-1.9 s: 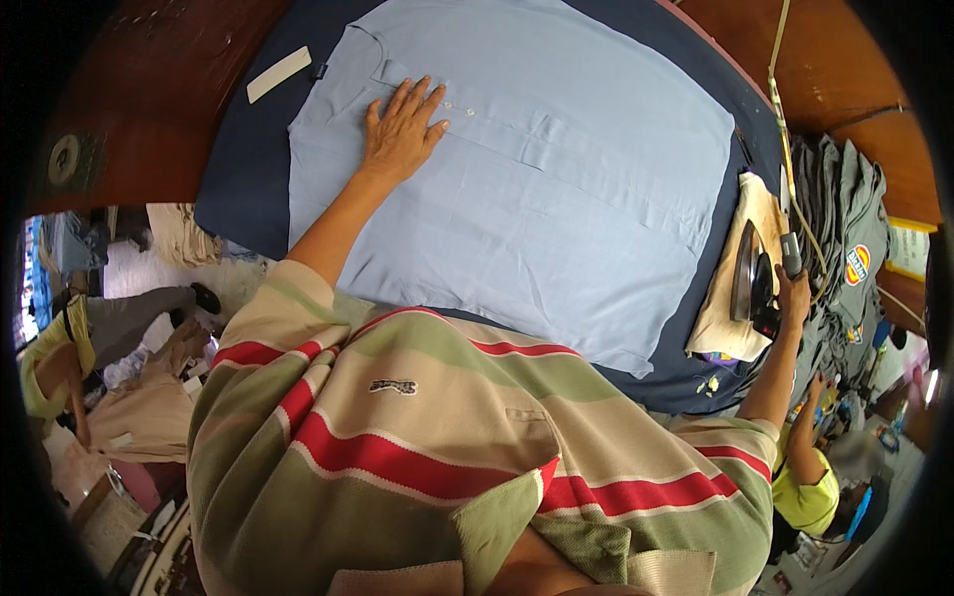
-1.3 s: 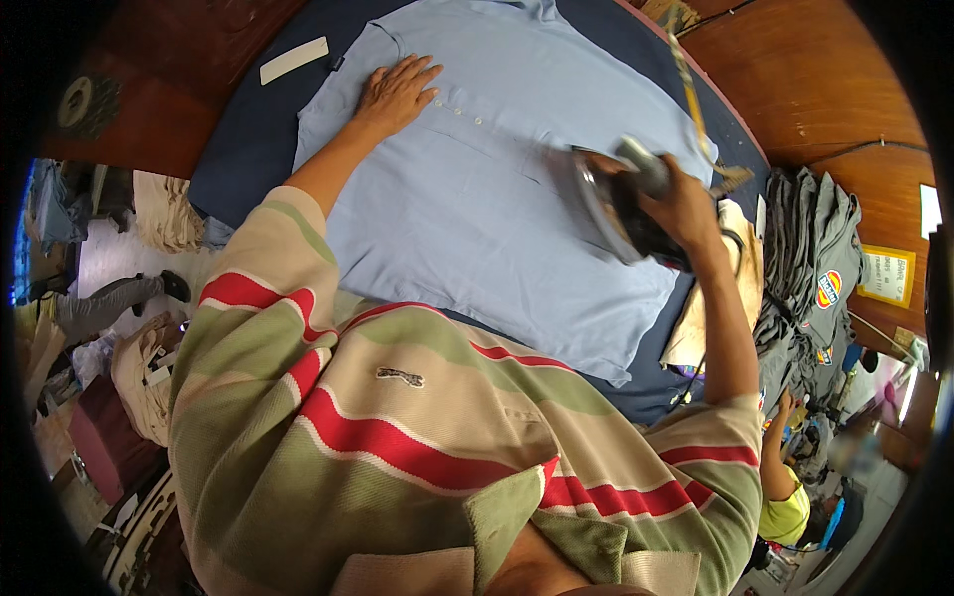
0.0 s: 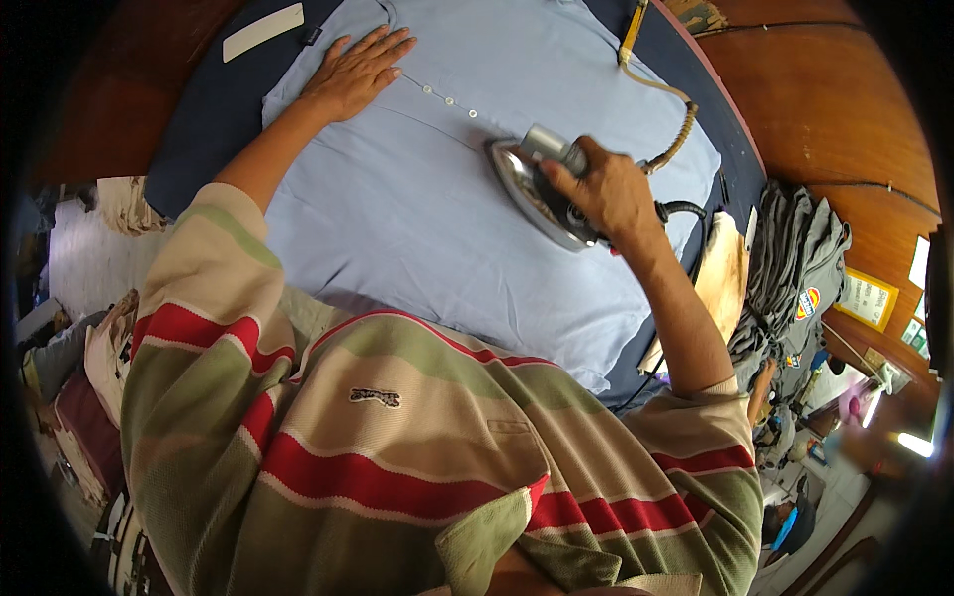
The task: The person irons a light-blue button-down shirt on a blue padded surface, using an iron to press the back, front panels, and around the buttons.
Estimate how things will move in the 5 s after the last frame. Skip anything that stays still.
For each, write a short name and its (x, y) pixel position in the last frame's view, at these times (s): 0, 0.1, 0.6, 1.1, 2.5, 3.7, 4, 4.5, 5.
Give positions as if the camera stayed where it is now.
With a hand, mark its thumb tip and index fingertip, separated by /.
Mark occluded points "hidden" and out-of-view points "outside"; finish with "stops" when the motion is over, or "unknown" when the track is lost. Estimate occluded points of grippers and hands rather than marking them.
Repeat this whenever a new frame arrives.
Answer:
steam iron: (549, 191) (570, 172) (597, 170) (504, 76) (532, 169) (645, 258) (640, 256) (646, 247) (631, 240)
right hand: (547, 165)/(581, 162) (566, 132)/(596, 142) (598, 130)/(619, 137) (487, 46)/(513, 29) (529, 147)/(562, 144) (652, 245)/(666, 241) (651, 242)/(668, 241) (659, 228)/(666, 233) (633, 231)/(642, 221)

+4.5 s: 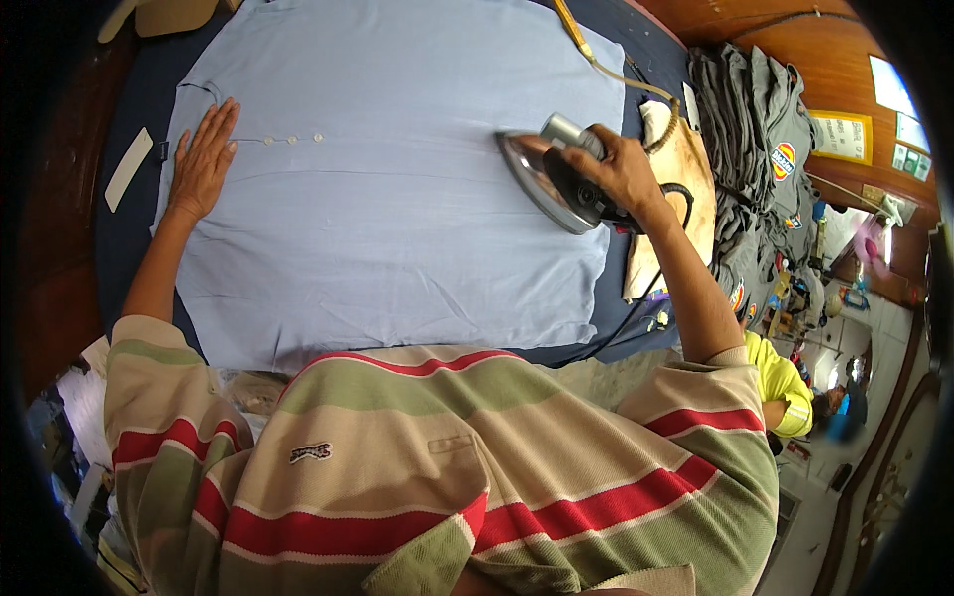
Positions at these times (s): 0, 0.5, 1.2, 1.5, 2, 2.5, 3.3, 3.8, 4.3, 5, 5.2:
steam iron: (560, 179) (535, 179) (584, 239) (354, 244) (509, 241) (607, 264) (622, 231) (630, 222) (628, 224) (672, 245) (671, 238)
right hand: (566, 152)/(583, 152) (535, 170)/(548, 152) (594, 223)/(609, 209) (330, 237)/(355, 192) (504, 212)/(527, 193) (638, 225)/(642, 235) (650, 202)/(658, 201) (650, 186)/(658, 191) (647, 189)/(656, 193) (697, 217)/(702, 217) (687, 213)/(697, 199)

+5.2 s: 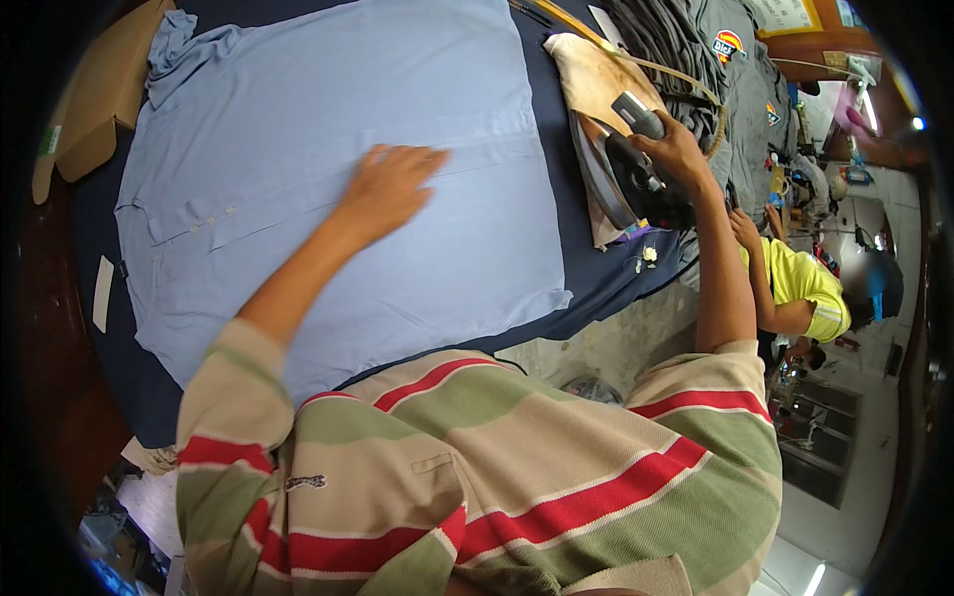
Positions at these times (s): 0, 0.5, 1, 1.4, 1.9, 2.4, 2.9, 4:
steam iron: (626, 171) (583, 160) (502, 117) (522, 166) (511, 177) (429, 138) (536, 175) (590, 222)
left hand: (424, 189)/(443, 153) (499, 191)/(506, 165) (220, 214)/(201, 189) (205, 227)/(187, 204) unknown
right hand: (632, 139)/(642, 121) (580, 134)/(594, 118) (476, 91)/(491, 70) (518, 166)/(530, 136) (507, 167)/(521, 141) (392, 127)/(413, 97) (528, 147)/(557, 134) (605, 195)/(621, 182)

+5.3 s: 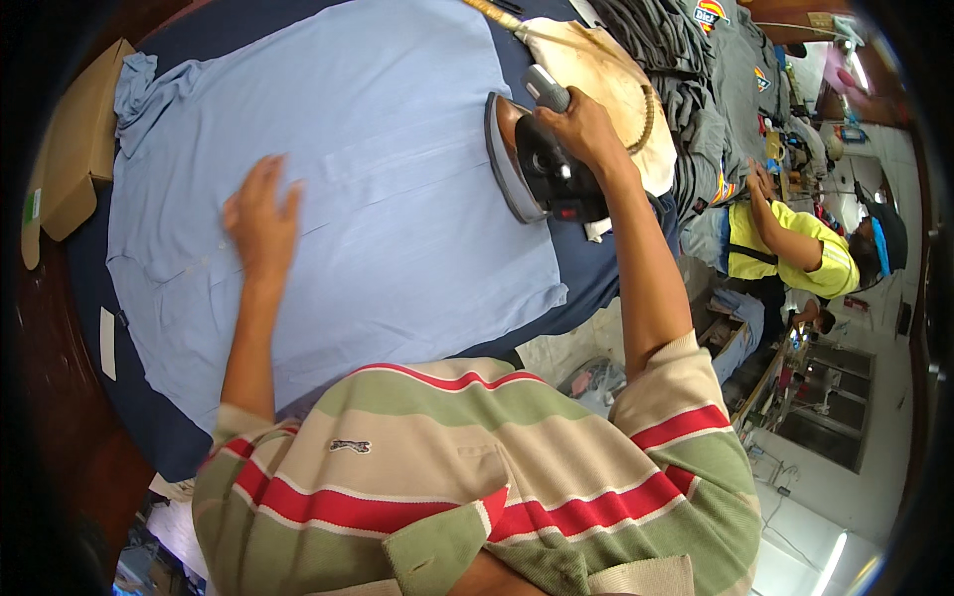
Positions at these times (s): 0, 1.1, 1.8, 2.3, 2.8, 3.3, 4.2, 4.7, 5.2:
steam iron: (540, 156) (367, 202) (283, 254) (286, 191) (275, 256) (206, 324) (457, 203) (610, 120) (563, 110)
left hand: (293, 185)/(280, 157) (152, 272)/(145, 278) (150, 278)/(147, 286) (150, 269)/(149, 281) (148, 273)/(148, 287) (142, 276)/(142, 284) (146, 273)/(143, 276) (99, 230)/(95, 235) (59, 220)/(55, 217)
right hand: (543, 110)/(563, 101) (422, 162)/(419, 131) (361, 182)/(359, 145) (332, 111)/(345, 87) (358, 171)/(360, 138) (246, 252)/(242, 213) (481, 124)/(486, 81) (620, 78)/(641, 54) (350, 210)/(343, 191)

